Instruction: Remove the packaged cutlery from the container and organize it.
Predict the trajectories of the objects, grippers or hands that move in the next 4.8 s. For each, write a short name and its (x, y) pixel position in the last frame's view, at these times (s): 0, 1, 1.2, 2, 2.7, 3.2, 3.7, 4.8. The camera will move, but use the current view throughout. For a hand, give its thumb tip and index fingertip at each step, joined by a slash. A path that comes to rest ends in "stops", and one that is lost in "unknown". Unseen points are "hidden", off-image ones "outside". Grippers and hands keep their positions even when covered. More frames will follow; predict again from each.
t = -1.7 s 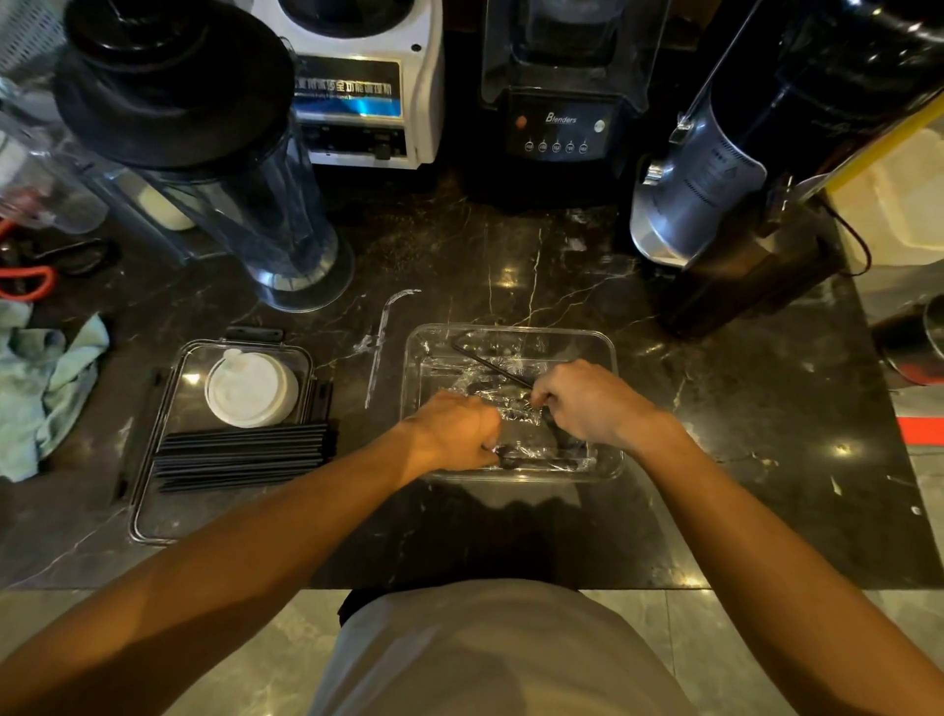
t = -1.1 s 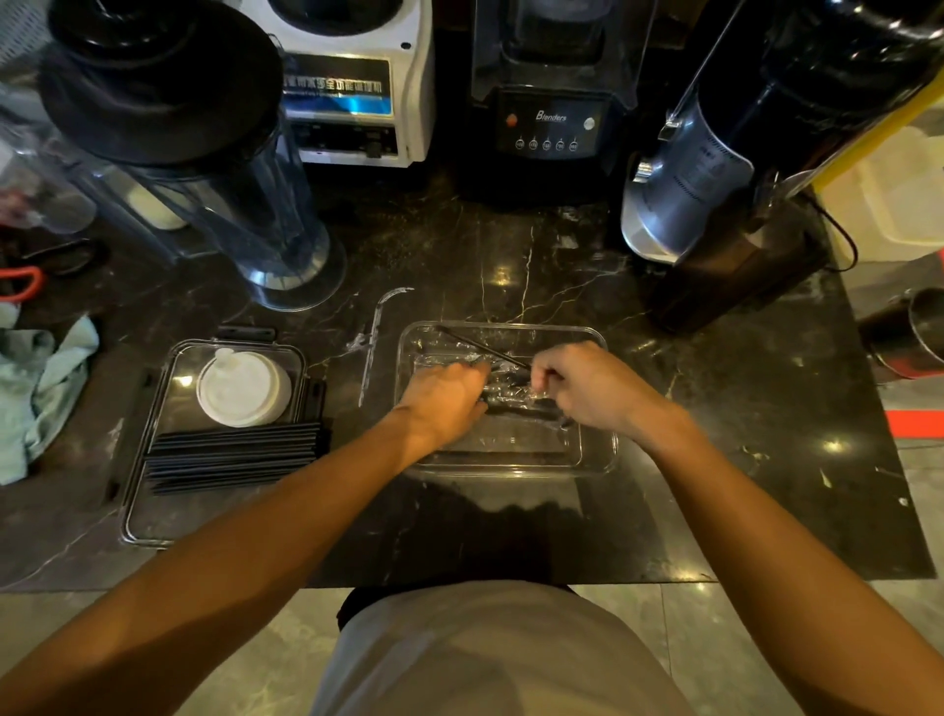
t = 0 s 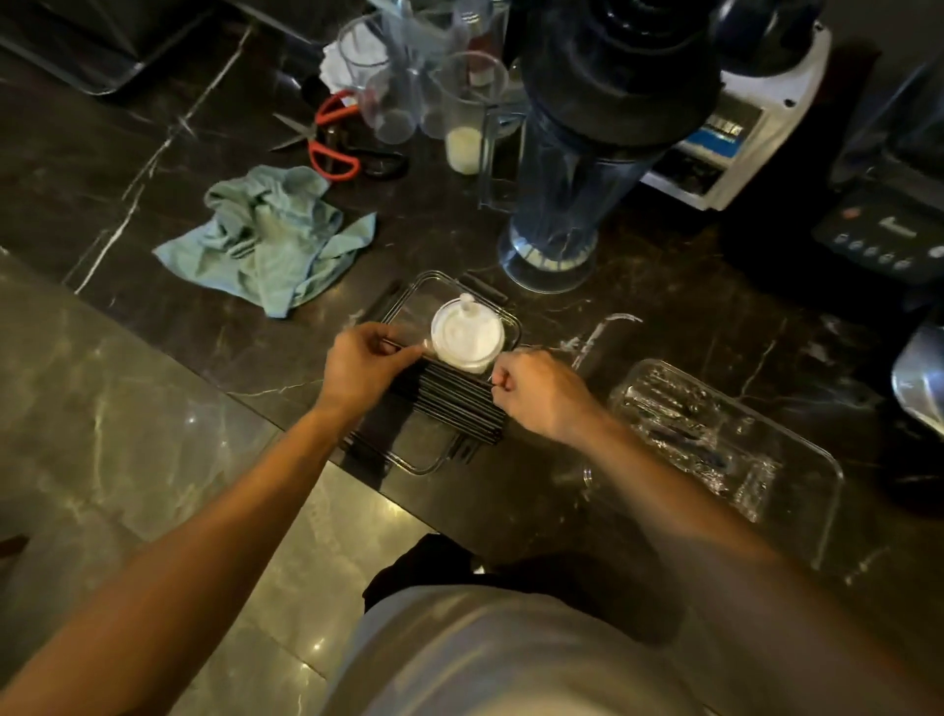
bunch of plastic-wrapped black cutlery: (690, 435) (714, 478) (718, 483) (763, 479) (734, 462) (752, 470) (712, 382) (717, 451)
left hand: (421, 348)/(407, 340) (690, 467)/(695, 435) (663, 488)/(680, 455) (738, 451)/(729, 460) (697, 412)/(705, 421) (727, 445)/(725, 453) (661, 370)/(676, 357) (699, 446)/(705, 434)
right hand: (494, 385)/(493, 383) (712, 469)/(714, 462) (697, 495)/(707, 487) (722, 485)/(719, 488) (732, 484)/(724, 468) (749, 461)/(761, 440) (660, 455)/(644, 409) (718, 427)/(703, 430)

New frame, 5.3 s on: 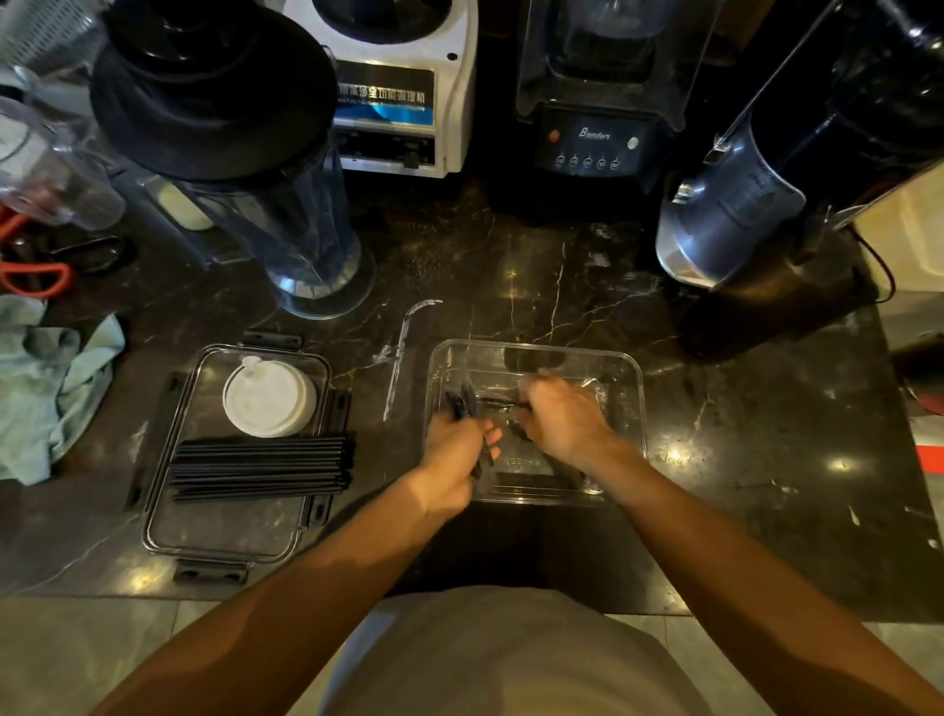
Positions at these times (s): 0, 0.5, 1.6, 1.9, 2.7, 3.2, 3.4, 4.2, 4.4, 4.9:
bunch of plastic-wrapped black cutlery: (472, 424) (485, 414) (487, 412) (487, 411) (489, 418) (511, 420) (516, 419) (481, 399) (476, 402) (470, 404)
left hand: (486, 424)/(487, 409) (500, 414)/(505, 401) (516, 417)/(503, 402) (519, 423)/(510, 402) (502, 392)/(514, 398) (522, 407)/(532, 400) (520, 404)/(535, 396) (494, 391)/(498, 383) (503, 402)/(500, 392) (495, 396)/(497, 385)
right hand: (521, 414)/(519, 397) (543, 401)/(546, 405) (568, 379)/(558, 394) (569, 384)/(564, 395) (584, 370)/(580, 373) (563, 399)/(576, 396) (565, 403)/(569, 402) (559, 446)/(577, 430) (561, 436)/(558, 438) (552, 420)/(551, 415)

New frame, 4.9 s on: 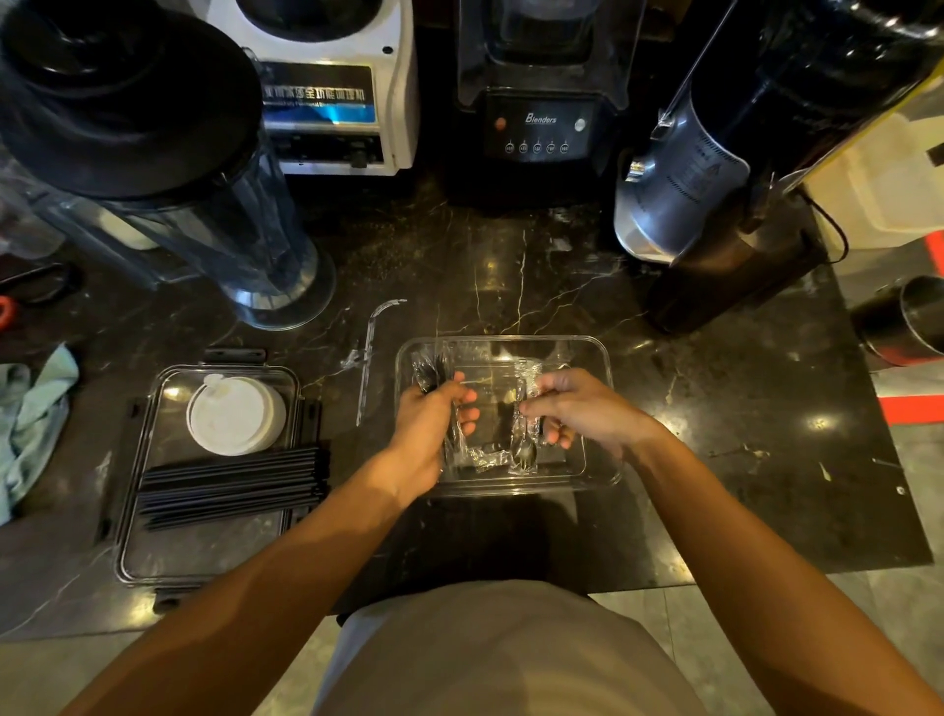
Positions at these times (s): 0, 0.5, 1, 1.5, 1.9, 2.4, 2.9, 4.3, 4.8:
bunch of plastic-wrapped black cutlery: (441, 402) (443, 401) (466, 404) (472, 407) (488, 407) (510, 407) (539, 390) (530, 380) (527, 378)
left hand: (465, 390)/(467, 380) (467, 391)/(468, 381) (497, 409)/(505, 403) (486, 413)/(500, 404) (500, 394)/(518, 388) (523, 443)/(529, 415) (528, 440)/(547, 393) (499, 412)/(489, 359) (495, 401)/(478, 373)
right hand: (524, 409)/(523, 404) (530, 441)/(522, 432) (524, 400)/(513, 412) (539, 340)/(532, 328) (529, 438)/(497, 391) (547, 427)/(529, 372) (558, 421)/(549, 383) (535, 431)/(540, 418) (539, 427)/(543, 418)

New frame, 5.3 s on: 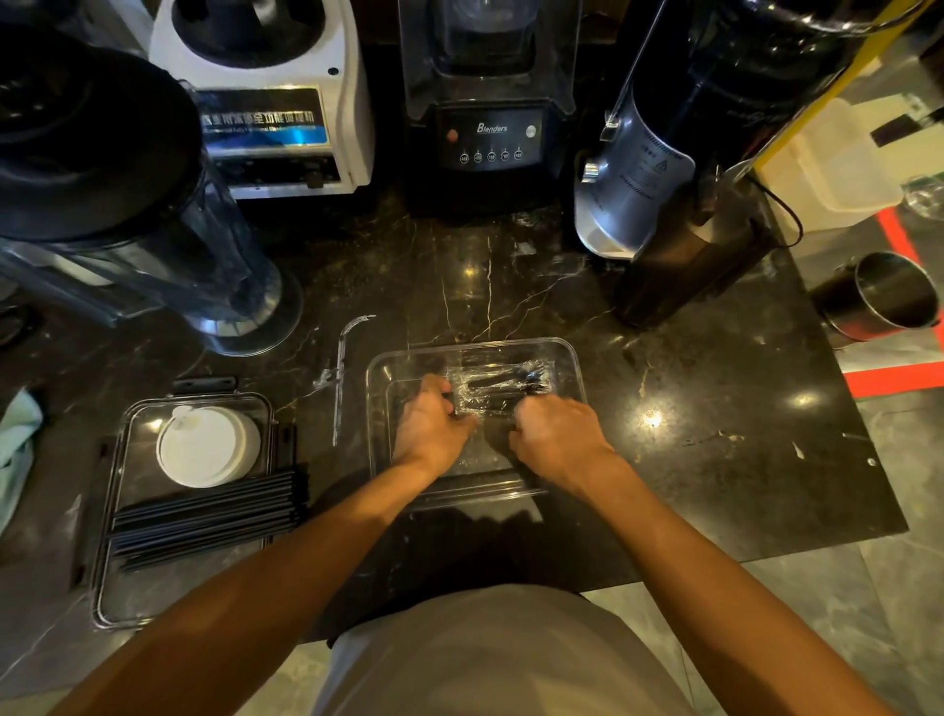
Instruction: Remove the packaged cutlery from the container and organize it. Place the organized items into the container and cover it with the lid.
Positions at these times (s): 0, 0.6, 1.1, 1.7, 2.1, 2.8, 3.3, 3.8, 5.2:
bundle of black straws: (207, 518) (207, 518) (207, 518) (207, 518) (233, 507) (255, 492) (270, 476) (480, 410) (486, 446)
bunch of plastic-wrapped black cutlery: (500, 384) (520, 389) (514, 386) (497, 392) stops
left hand: (476, 415)/(451, 385) (491, 412)/(513, 363) (480, 408)/(499, 354) (413, 401)/(407, 356) (211, 563)/(171, 488) (197, 553)/(183, 504) (198, 522)/(194, 503) (433, 450)/(450, 419) (471, 455)/(475, 421)
right hand: (515, 427)/(521, 434) (517, 447)/(520, 444) (513, 440)/(520, 438) (445, 384)/(448, 371) (223, 549)/(230, 487) (264, 529)/(249, 477) (271, 495)/(257, 467) (510, 441)/(497, 414) (520, 443)/(514, 423)

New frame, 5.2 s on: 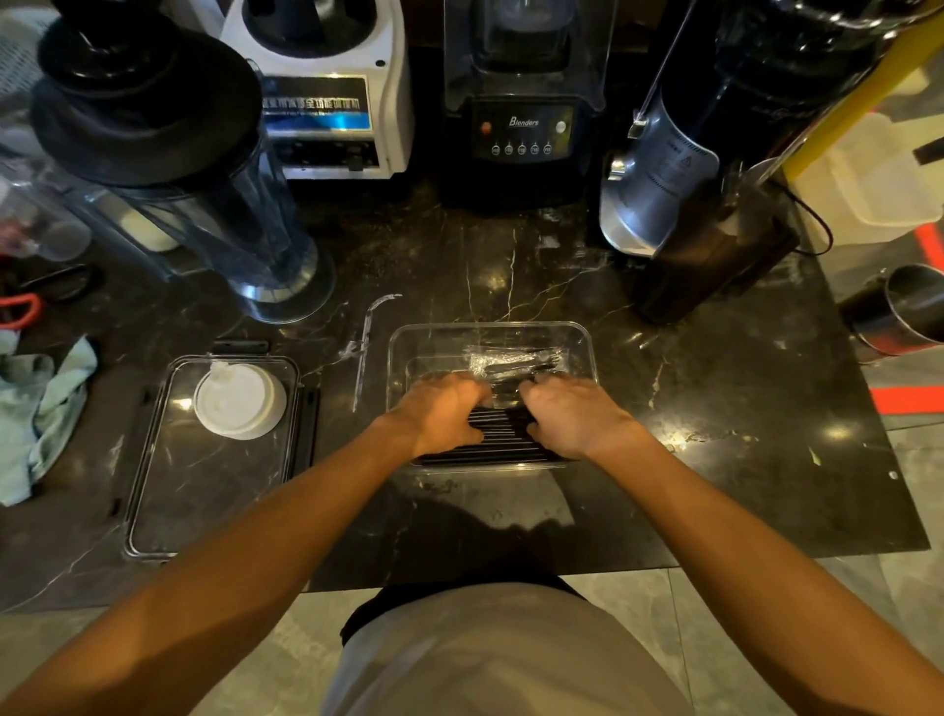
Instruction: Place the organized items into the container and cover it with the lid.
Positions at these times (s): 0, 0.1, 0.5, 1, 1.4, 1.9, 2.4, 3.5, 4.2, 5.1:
stack of white cup lids: (239, 399) (239, 399) (239, 399) (236, 401) (240, 398) (245, 369) (420, 338) (435, 378) stops
left hand: (483, 429)/(489, 399) (480, 418)/(485, 390) (308, 347)/(296, 328) (209, 404)/(183, 399) (228, 406)/(229, 405) (234, 367)/(225, 372) (396, 339)/(393, 345) (461, 385)/(432, 379) (255, 384)/(238, 379) (127, 493)/(129, 513)
right hand: (531, 421)/(526, 403) (517, 406)/(517, 398) (340, 348)/(342, 334) (230, 380)/(266, 359) (246, 382)/(238, 383) (259, 346)/(256, 351) (441, 320)/(437, 329) (461, 369)/(460, 374) (308, 354)/(318, 339) (285, 409)/(294, 409)

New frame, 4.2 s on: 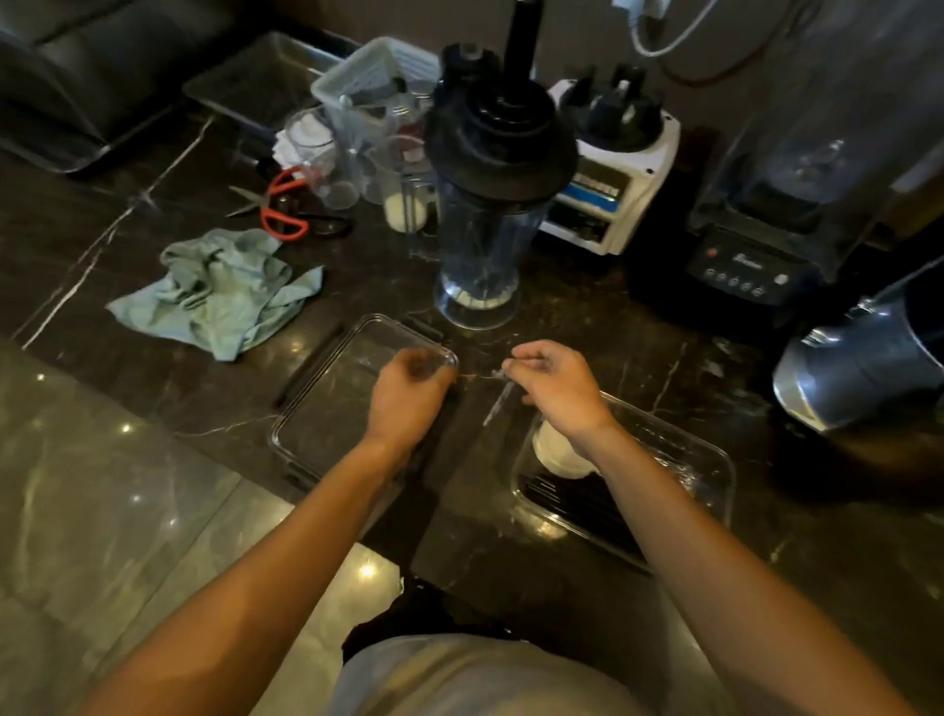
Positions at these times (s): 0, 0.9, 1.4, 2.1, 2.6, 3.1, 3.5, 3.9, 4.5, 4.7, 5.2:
clear container lid with black latches: (361, 406) (372, 402) (381, 384) (531, 387) (674, 410) (647, 473) (634, 474) stops
left hand: (455, 362)/(437, 352) (298, 392)/(286, 407) (314, 347)/(335, 360) (499, 302)/(517, 322) (576, 364)/(516, 318) (552, 410)/(550, 403) (559, 417)/(557, 395) (552, 425)/(550, 407) (536, 424)/(537, 415) (540, 421)/(545, 424) (670, 455)/(684, 407)
right hand: (504, 361)/(511, 352) (440, 392)/(445, 395) (406, 410)/(425, 393) (540, 435)/(544, 400) (753, 454)/(723, 443) (765, 509)/(736, 525) (743, 519)/(738, 535) (746, 529)/(729, 544) (739, 530)/(723, 536) (732, 525)/(716, 536) (627, 560)/(679, 490)

